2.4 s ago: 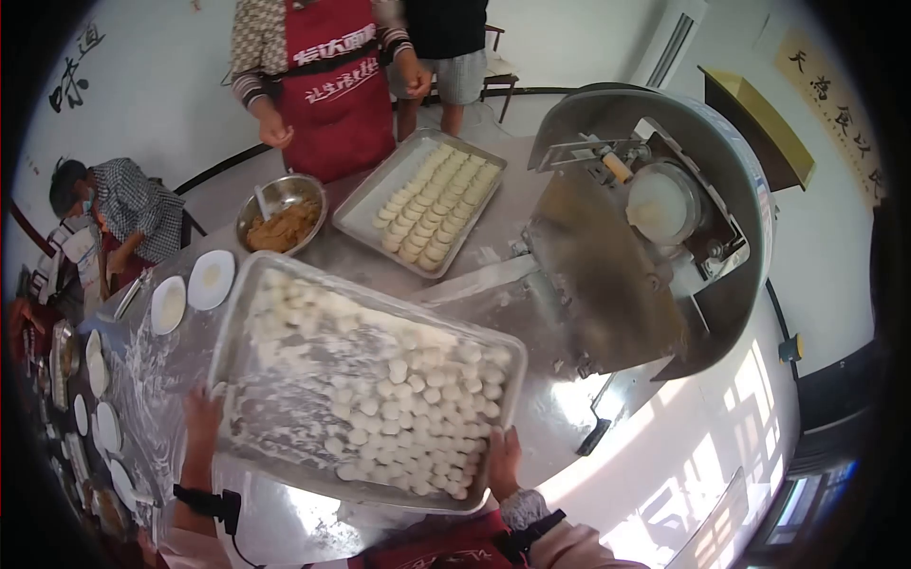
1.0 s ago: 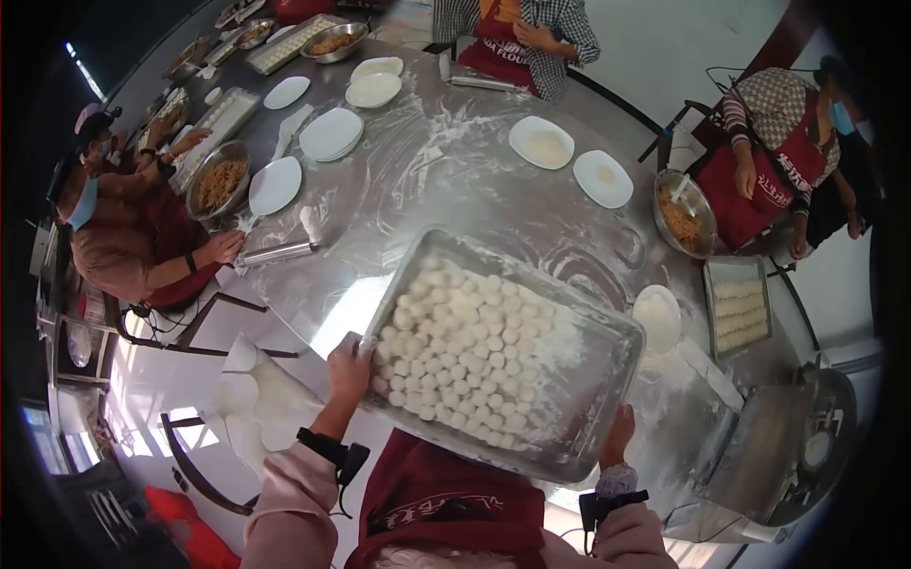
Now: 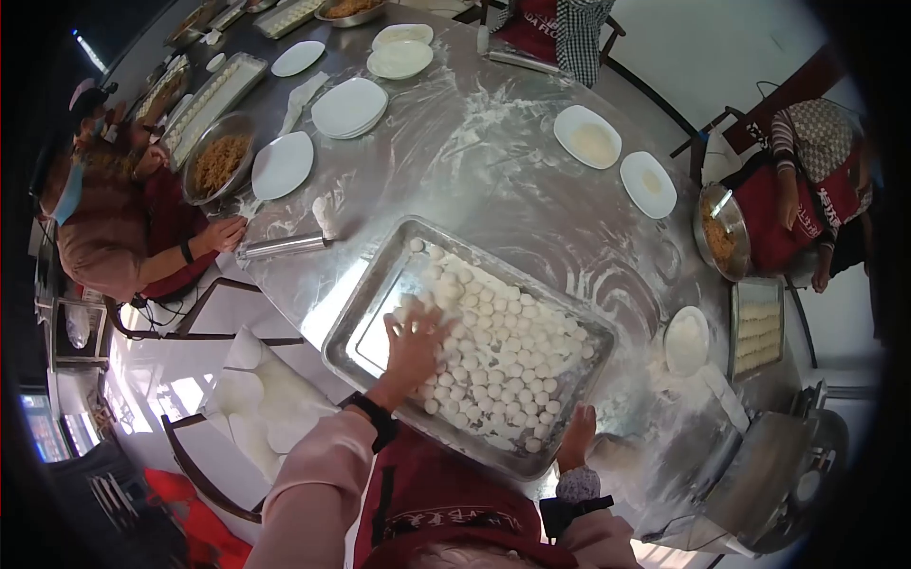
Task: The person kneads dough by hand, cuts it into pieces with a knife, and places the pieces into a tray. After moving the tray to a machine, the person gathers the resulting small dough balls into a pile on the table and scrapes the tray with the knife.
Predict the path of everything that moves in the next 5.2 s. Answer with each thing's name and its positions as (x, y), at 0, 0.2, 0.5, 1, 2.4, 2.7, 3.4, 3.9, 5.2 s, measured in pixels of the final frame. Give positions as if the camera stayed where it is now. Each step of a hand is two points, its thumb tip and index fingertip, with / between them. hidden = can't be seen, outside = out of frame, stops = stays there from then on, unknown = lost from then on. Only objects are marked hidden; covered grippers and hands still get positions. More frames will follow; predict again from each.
large metal tray: (470, 349) (469, 348) (470, 351) (468, 351) (484, 362) (495, 370) (443, 363) (456, 292) (551, 433)
batch of small dough balls: (491, 349) (490, 341) (496, 358) (504, 358) (504, 365) (510, 376) (481, 350) (467, 301) hidden
left hand: (457, 357)/(456, 320) (503, 377)/(509, 343) (452, 304)/(444, 272) (507, 374)/(506, 337) (536, 409)/(539, 374) (380, 336)/(364, 303) (287, 302)/(296, 285) (332, 250)/(345, 245) (391, 330)/(405, 279)
right hand: (582, 403)/(580, 409) (579, 406)/(577, 413) (575, 408)/(580, 411) (577, 413)/(574, 420) (575, 421)/(573, 431) (583, 425)/(585, 427) (605, 391)/(611, 376) (618, 348)/(607, 357) (644, 482)/(653, 469)

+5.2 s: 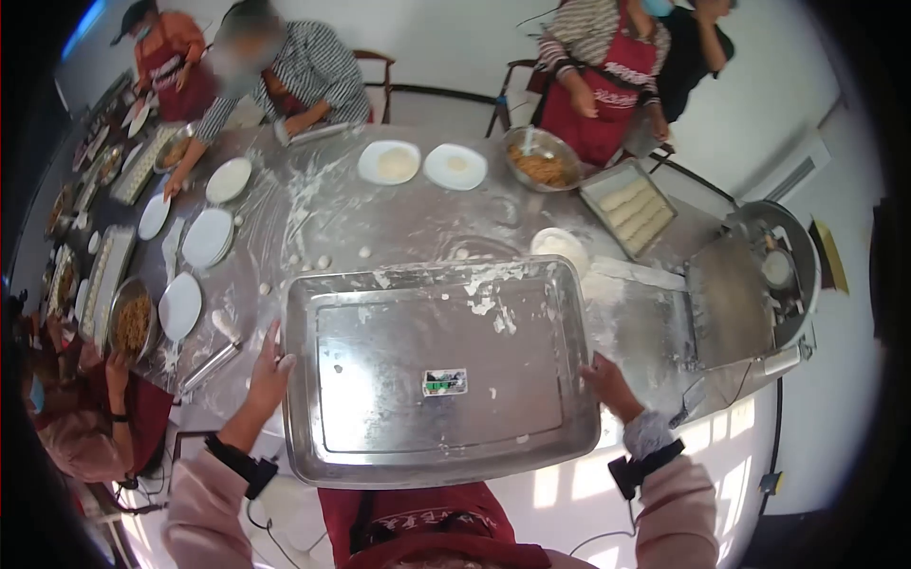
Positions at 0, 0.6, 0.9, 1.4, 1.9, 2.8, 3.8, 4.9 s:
large metal tray: (441, 373) (573, 380) (597, 385) (674, 413) (698, 421) (668, 370) (684, 374) (659, 375)
cleaver knife: hidden (685, 409) (685, 409) (685, 409) (685, 409) (685, 409) (708, 412) (686, 376)
left hand: (294, 367)/(285, 327) (501, 259)/(510, 196) (642, 297)/(651, 286) (709, 355)/(716, 351) (699, 361)/(711, 352) (618, 413)/(613, 412) (704, 444)/(699, 441) (680, 383)/(669, 376)
right hand: (580, 372)/(583, 359) (632, 446)/(632, 432) (645, 460)/(648, 442) (681, 474)/(685, 457) (696, 470)/(697, 460) (628, 458)/(624, 452) (700, 443)/(700, 444) (666, 456)/(666, 450)

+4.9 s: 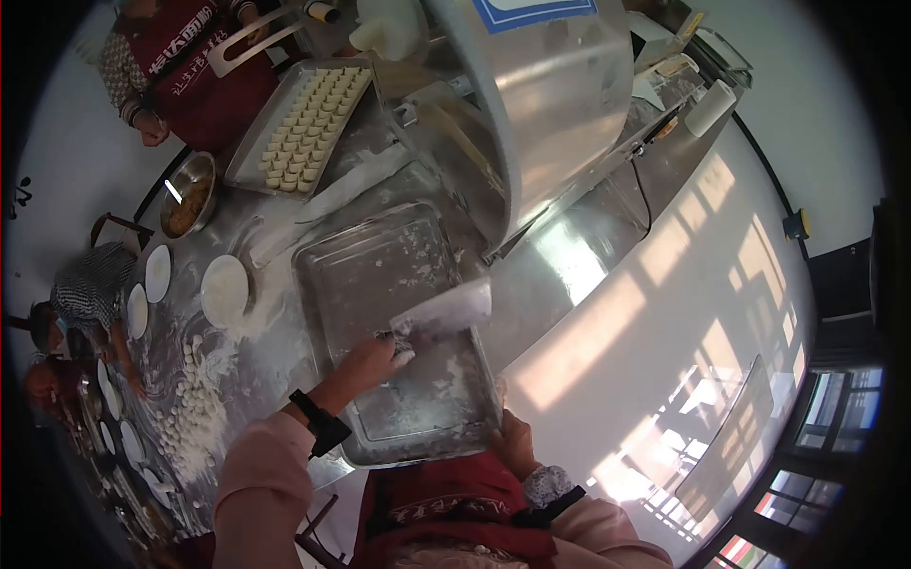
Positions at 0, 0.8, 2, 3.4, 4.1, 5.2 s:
large metal tray: (396, 334) (401, 345) (391, 338) (401, 339) (410, 334) (411, 365)
cleaver knife: (438, 313) (444, 294) (427, 327) (449, 429) (443, 442) (423, 471)
left hand: (407, 347)/(388, 344) (416, 340)/(397, 335) (430, 369)/(426, 367) (462, 463)/(447, 441) (459, 482)/(457, 470) (467, 478)/(462, 473)
right hand: (493, 429)/(497, 415) (498, 434)/(503, 424) (495, 413)/(506, 408) (464, 309)/(464, 307) (413, 249)/(387, 222) (462, 267)/(451, 247)

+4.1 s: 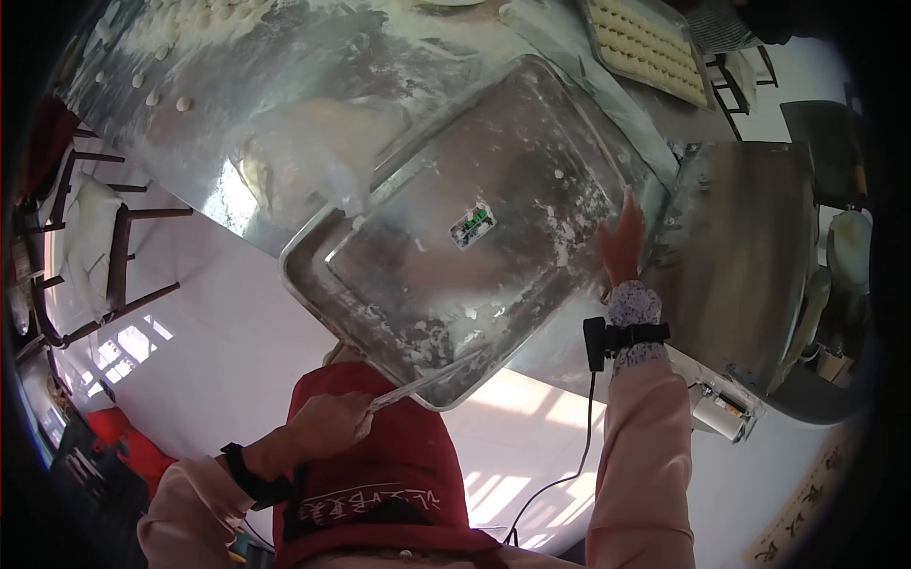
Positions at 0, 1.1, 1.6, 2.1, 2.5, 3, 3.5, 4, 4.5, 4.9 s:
large metal tray: (473, 230) (451, 262) (505, 351) (537, 289) (538, 270) (568, 274) (597, 304) (583, 317) (576, 318) (566, 322)
cleaver knife: (424, 381) (339, 349) (319, 339) (295, 306) (279, 306) (293, 290) (357, 329) (329, 315) (364, 351) (416, 406)
left hand: (372, 420)/(379, 404) (357, 404)/(354, 390) (321, 397)/(315, 379) (289, 367)/(286, 369) (272, 357)/(272, 363) (279, 335)/(279, 342) (334, 360)/(329, 375) (328, 379)/(307, 359) (320, 409)/(318, 381) (356, 446)/(358, 418)
right hand: (604, 220)/(635, 188) (608, 287)/(622, 266) (624, 437)/(627, 416) (603, 431)/(615, 398) (606, 420)/(620, 383) (629, 428)/(650, 391) (637, 452)/(663, 419) (629, 446)/(655, 412) (629, 442)/(659, 406) (630, 438)/(661, 403)

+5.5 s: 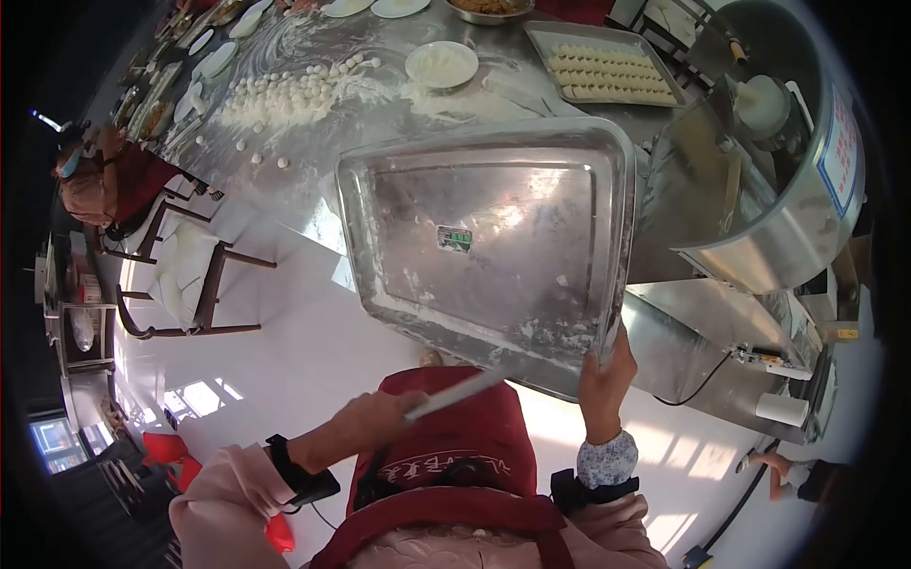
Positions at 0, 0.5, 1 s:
large metal tray: (487, 253) (505, 225) (514, 229)
cleaver knife: (455, 393) (467, 330) (456, 328)
left hand: (412, 416)/(420, 398) (418, 392)/(423, 364) (408, 384)/(416, 364)
right hand: (599, 349)/(612, 312) (615, 340)/(638, 293) (616, 342)/(639, 297)

